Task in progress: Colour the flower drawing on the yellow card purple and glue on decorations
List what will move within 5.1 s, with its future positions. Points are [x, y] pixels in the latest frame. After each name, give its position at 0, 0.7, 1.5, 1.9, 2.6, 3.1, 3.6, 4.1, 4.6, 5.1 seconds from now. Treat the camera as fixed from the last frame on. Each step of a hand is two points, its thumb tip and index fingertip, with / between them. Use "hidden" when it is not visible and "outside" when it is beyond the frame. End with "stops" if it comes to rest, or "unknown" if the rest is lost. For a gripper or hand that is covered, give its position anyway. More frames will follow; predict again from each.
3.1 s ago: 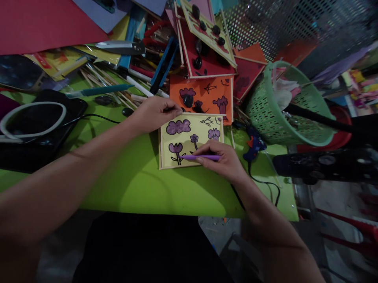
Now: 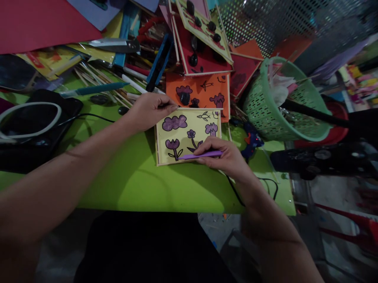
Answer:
purple marker: [201, 156] [205, 149] [197, 149] [195, 149] [194, 148] [201, 157] [217, 135] [199, 153] [201, 152] [200, 155]
right hand: [195, 161]/[196, 156] [199, 156]/[205, 147] [186, 148]/[192, 150] [184, 148]/[191, 150] [183, 146]/[192, 149] [194, 162]/[201, 156] [224, 137]/[221, 133] [201, 156]/[194, 151] [198, 155]/[193, 149] [198, 157]/[190, 152]

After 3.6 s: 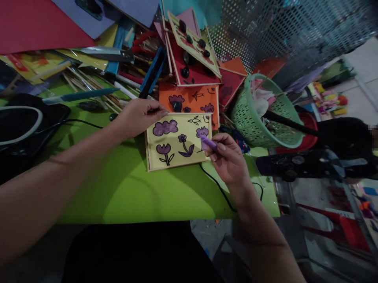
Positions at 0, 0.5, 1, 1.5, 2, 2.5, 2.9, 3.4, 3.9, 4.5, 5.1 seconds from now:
purple marker: [209, 143] [192, 160] [193, 159] [192, 162] [192, 162] [192, 160] stops
right hand: [214, 145]/[212, 141] [193, 163]/[187, 159] [190, 162]/[186, 157] [190, 164]/[183, 159] [189, 163]/[182, 159] [189, 162]/[183, 157] stops

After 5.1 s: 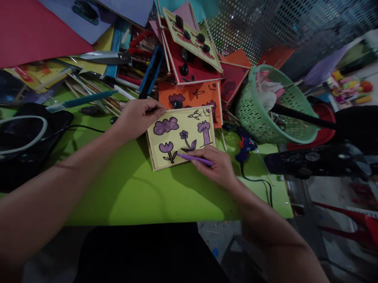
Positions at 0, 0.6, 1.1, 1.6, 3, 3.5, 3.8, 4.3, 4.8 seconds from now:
purple marker: [196, 159] [189, 162] [189, 161] [184, 161] [187, 162] [190, 164] stops
right hand: [193, 160]/[185, 157] [187, 163]/[182, 161] [187, 163]/[182, 162] [183, 163]/[178, 160] [185, 164]/[180, 162] [186, 165]/[182, 163] stops

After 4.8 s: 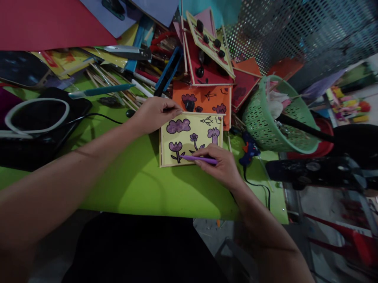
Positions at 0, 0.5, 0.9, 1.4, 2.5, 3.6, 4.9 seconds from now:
purple marker: [199, 159] [199, 158] [200, 161] [225, 135] [237, 124] [247, 124] [228, 130]
yellow card with flower drawing: [191, 139] [191, 139] [191, 139] [191, 139] [187, 145] [175, 151] [179, 159]
left hand: [181, 112]/[178, 116] [180, 112]/[178, 116] [181, 113]/[178, 116] [180, 112]/[180, 114] [184, 119]/[175, 118] [171, 124]/[169, 123] [175, 129]/[172, 128]
right hand: [195, 159]/[192, 158] [195, 159]/[193, 157] [196, 162]/[193, 160] [229, 141]/[223, 132] [243, 132]/[235, 128] [256, 130]/[242, 128] [226, 142]/[224, 147]

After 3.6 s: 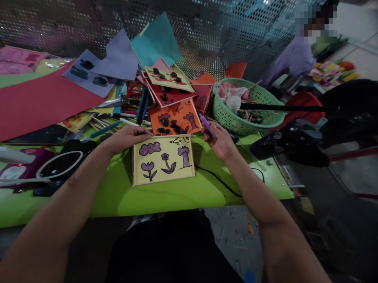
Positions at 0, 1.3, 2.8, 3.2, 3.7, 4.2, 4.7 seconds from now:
purple marker: [205, 122] [192, 131] [190, 125] [205, 95] [267, 62] [221, 167] [221, 135]
yellow card with flower drawing: [163, 160] [164, 164] [170, 169] stops
left hand: [152, 140]/[152, 140] [154, 142]/[155, 143] [143, 130]/[147, 131] [131, 130]/[133, 129] [132, 125]/[130, 122] [139, 126]/[135, 124] [116, 119]/[120, 114]
right hand: [210, 124]/[206, 126] [192, 140]/[196, 144] [192, 131]/[193, 125] [206, 106]/[210, 98] [266, 83]/[272, 70] [223, 170]/[220, 167] [223, 142]/[223, 136]

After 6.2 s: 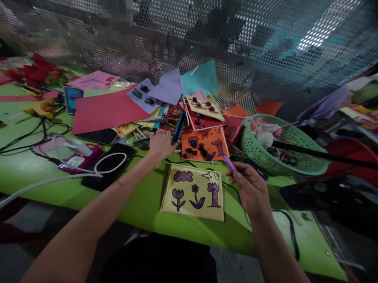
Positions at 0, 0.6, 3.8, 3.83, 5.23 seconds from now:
purple marker: [229, 164] [230, 165] [247, 157] [247, 156] [249, 153]
orange card with black stones: [204, 145] [204, 145] [208, 154] [208, 154] hidden
blue and black utility knife: [179, 127] [169, 113] [202, 97] stops
left hand: [177, 142]/[171, 137] [170, 126]/[166, 127] [198, 138]/[199, 138] [198, 138]/[199, 138] unknown
right hand: [233, 172]/[230, 166] [235, 172]/[232, 167] [252, 165]/[246, 159] [252, 165]/[246, 159] [252, 161]/[249, 155]

